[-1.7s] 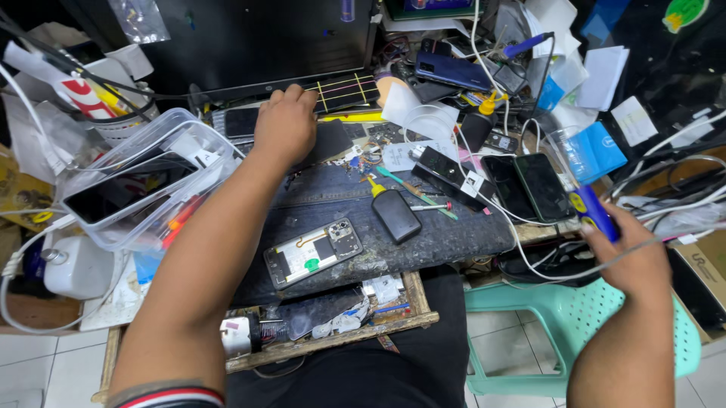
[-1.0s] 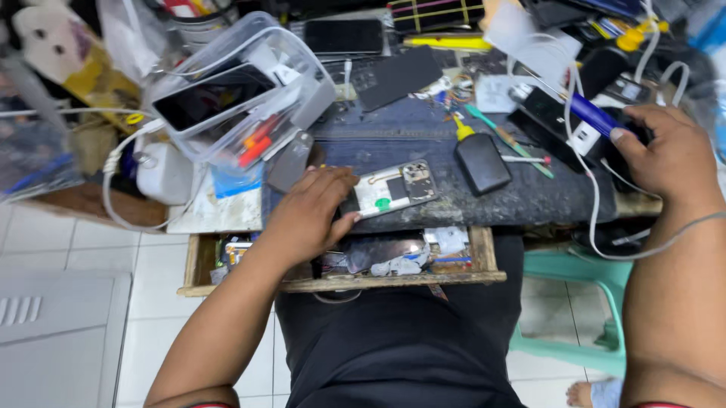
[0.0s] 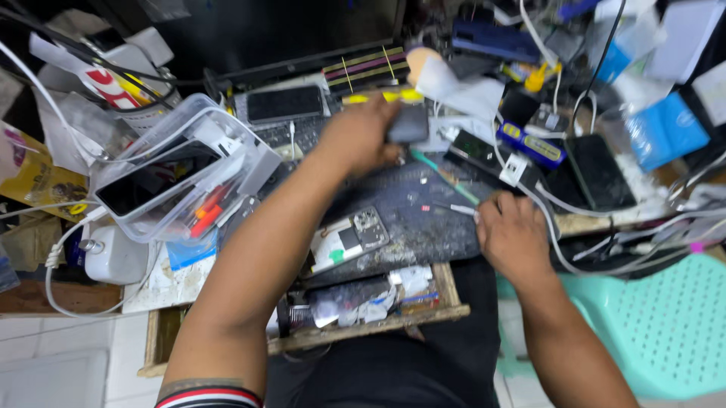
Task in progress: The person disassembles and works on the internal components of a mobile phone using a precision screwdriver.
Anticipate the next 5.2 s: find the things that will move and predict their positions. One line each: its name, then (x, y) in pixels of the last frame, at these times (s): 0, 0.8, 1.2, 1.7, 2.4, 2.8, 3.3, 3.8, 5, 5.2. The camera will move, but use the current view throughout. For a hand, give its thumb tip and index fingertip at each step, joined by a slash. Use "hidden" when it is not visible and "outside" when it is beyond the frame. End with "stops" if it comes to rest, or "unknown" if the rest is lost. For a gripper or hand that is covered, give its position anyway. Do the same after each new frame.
opened phone with exposed battery: (340, 241) (314, 239) (322, 234) (330, 235) (327, 233) (328, 239) stops
black bottle with yellow nozzle: (403, 122) (370, 114) stops
precision screwdriver with red cap: (461, 210) (432, 196) (399, 173) (391, 175) (353, 189) (345, 192) (349, 191) (341, 193) (349, 194) (343, 190)
left hand: (399, 158)/(401, 99) (299, 273)/(281, 222) (301, 272)/(291, 218) (331, 262)/(332, 203) (333, 262)/(328, 208) (337, 251)/(333, 205) (361, 212)/(358, 206) (359, 214)/(358, 207) (355, 213)/(356, 206) (362, 215)/(352, 203)
right hand: (479, 220)/(483, 212) (444, 198)/(448, 186) (397, 191)/(413, 149) (385, 192)/(413, 150) (356, 206)/(367, 165) (354, 209)/(356, 171) (358, 196)/(358, 176) (343, 202)/(345, 175) (352, 207)/(356, 175) (351, 200)/(352, 173)

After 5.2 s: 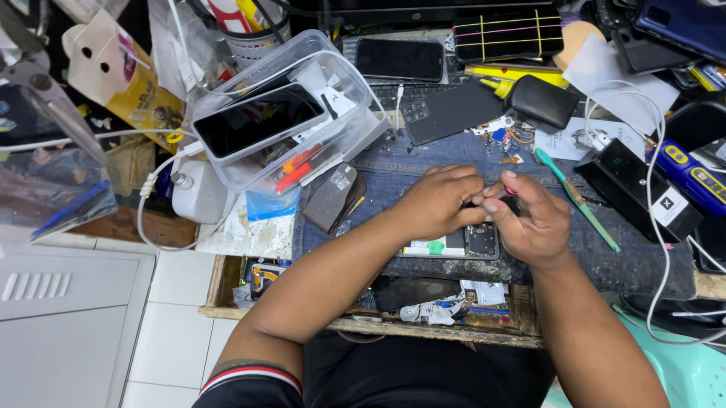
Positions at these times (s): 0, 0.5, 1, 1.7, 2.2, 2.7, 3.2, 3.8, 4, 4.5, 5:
precision screwdriver with red cap: (495, 195) (503, 193) (503, 190) (501, 187) (546, 193) (485, 176) (503, 179) (509, 179) (511, 179) (488, 191) (494, 189)
left hand: (487, 218)/(477, 201) (413, 172)/(416, 165) (390, 146)/(388, 146) (435, 173)/(420, 166) (72, 232)/(69, 230) (397, 172)/(397, 168) (372, 132)/(369, 123) (408, 172)/(407, 169) (446, 170)/(441, 167) (432, 185)/(440, 169) (433, 180)/(440, 169)
right hand: (486, 201)/(504, 174) (485, 206)/(512, 169) (487, 199)/(513, 165) (484, 199)/(511, 159) (534, 205)/(562, 176) (471, 185)/(496, 146) (488, 189)/(517, 151) (492, 190)/(524, 150) (493, 190)/(526, 151) (481, 198)/(502, 164) (476, 198)/(507, 160)

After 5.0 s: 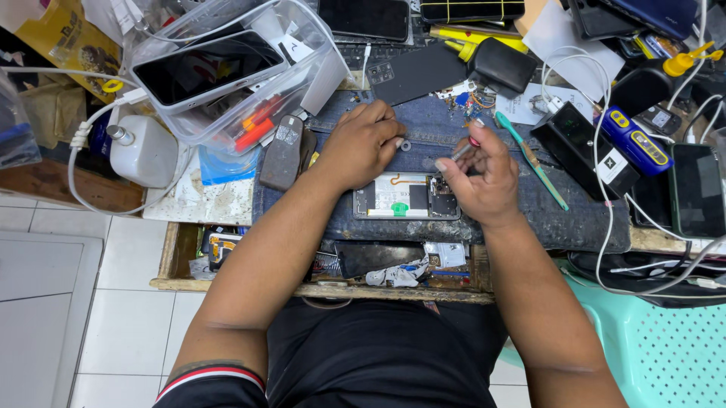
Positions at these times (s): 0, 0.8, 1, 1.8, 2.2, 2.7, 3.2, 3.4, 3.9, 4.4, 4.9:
precision screwdriver with red cap: (458, 155) (476, 143) (479, 141) (502, 140) (480, 159) (473, 162) (469, 165) (465, 165) (480, 151) (477, 162) (482, 162)
left hand: (396, 147)/(404, 135) (420, 175)/(420, 163) (408, 158)/(410, 150) (390, 112)/(400, 95) (397, 159)/(403, 152) (430, 173)/(439, 164) (458, 183)/(456, 176) (459, 184)/(456, 172) (467, 178)/(460, 156) (468, 186)/(463, 167) (465, 183)/(469, 172)
right hand: (440, 165)/(472, 125) (455, 157)/(505, 118) (457, 155)/(509, 115) (481, 147)/(529, 116) (464, 163)/(496, 133) (457, 164)/(483, 136) (450, 171)/(474, 141) (454, 170)/(464, 139) (460, 156)/(479, 114) (468, 168)/(482, 124) (470, 175)/(493, 124)

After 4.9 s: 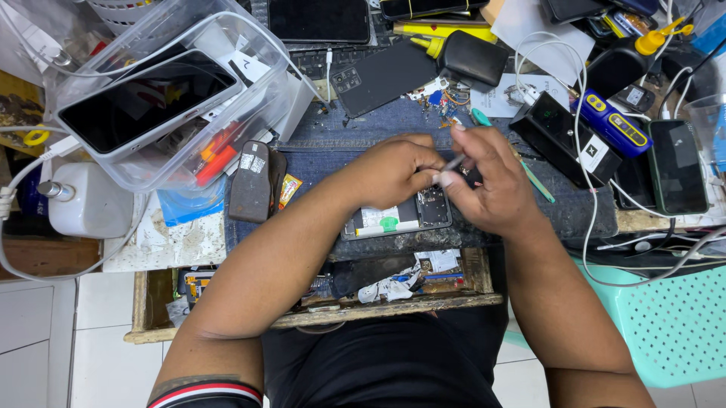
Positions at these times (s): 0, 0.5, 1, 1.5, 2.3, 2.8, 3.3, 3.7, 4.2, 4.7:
precision screwdriver with red cap: (451, 164) (463, 155) (483, 147) (482, 166) (458, 159) (460, 163) (454, 163) (460, 144) (459, 140) (458, 150)
left hand: (438, 184)/(440, 172) (407, 170)/(421, 161) (415, 176)/(412, 171) (386, 158)/(387, 157) (456, 182)/(447, 170) (456, 182)/(458, 171) (442, 181)/(444, 170) (448, 166)/(440, 153) (446, 167)/(436, 155) (445, 170)/(437, 160)
right hand: (441, 177)/(458, 126) (446, 169)/(475, 115) (458, 160)/(507, 112) (463, 173)/(501, 131) (452, 165)/(461, 126) (445, 169)/(463, 131) (440, 166)/(454, 134) (448, 148)/(465, 119) (448, 152)/(457, 117) (449, 165)/(450, 123)

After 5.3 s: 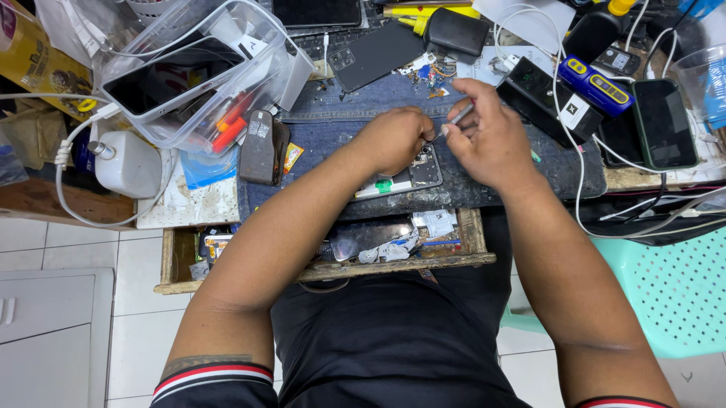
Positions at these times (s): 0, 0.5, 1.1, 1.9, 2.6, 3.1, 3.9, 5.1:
precision screwdriver with red cap: (459, 117) (463, 117) (503, 134) (506, 133) (509, 135) (505, 137) (449, 131) (444, 135)
left hand: (418, 142)/(427, 140) (419, 143)/(422, 144) (433, 141)/(437, 142) (455, 137)/(452, 121) (385, 121)/(397, 96) (389, 106)/(397, 94) (429, 153)/(432, 149) (439, 143)/(451, 138)
right hand: (444, 129)/(458, 84) (448, 129)/(464, 85) (485, 137)/(518, 104) (489, 135)/(527, 107) (491, 138)/(528, 110) (484, 141)/(516, 114) (432, 142)/(442, 103) (439, 122)/(434, 107)

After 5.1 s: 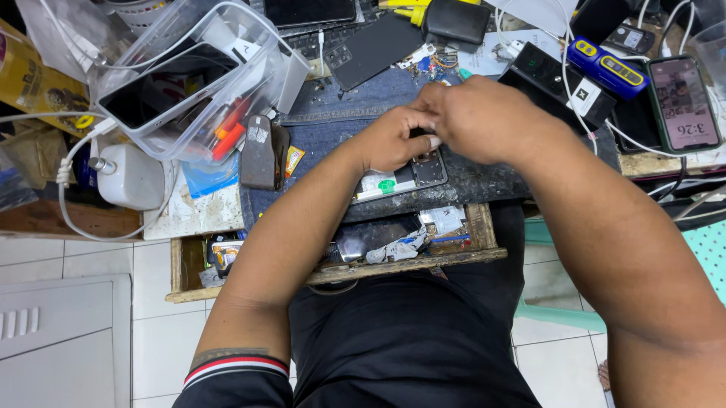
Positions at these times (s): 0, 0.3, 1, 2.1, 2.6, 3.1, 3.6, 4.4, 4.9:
precision screwdriver with red cap: (438, 136) (437, 136) (429, 142) (443, 130) (477, 124) (498, 153) (476, 157) (505, 152) (505, 155)
left hand: (435, 143)/(448, 137) (387, 116)/(401, 106) (323, 141)/(321, 149) (360, 142)/(352, 123) (412, 152)/(417, 150) (429, 150)/(431, 144) (427, 149)/(434, 138) (430, 152)/(434, 140) (375, 129)/(382, 100)
right hand: (432, 124)/(427, 108) (432, 125)/(430, 106) (416, 126)/(432, 110) (427, 138)/(430, 113) (467, 133)/(464, 109) (488, 158)/(490, 132) (464, 162)/(466, 143) (506, 151)/(514, 136) (507, 153)/(515, 140)

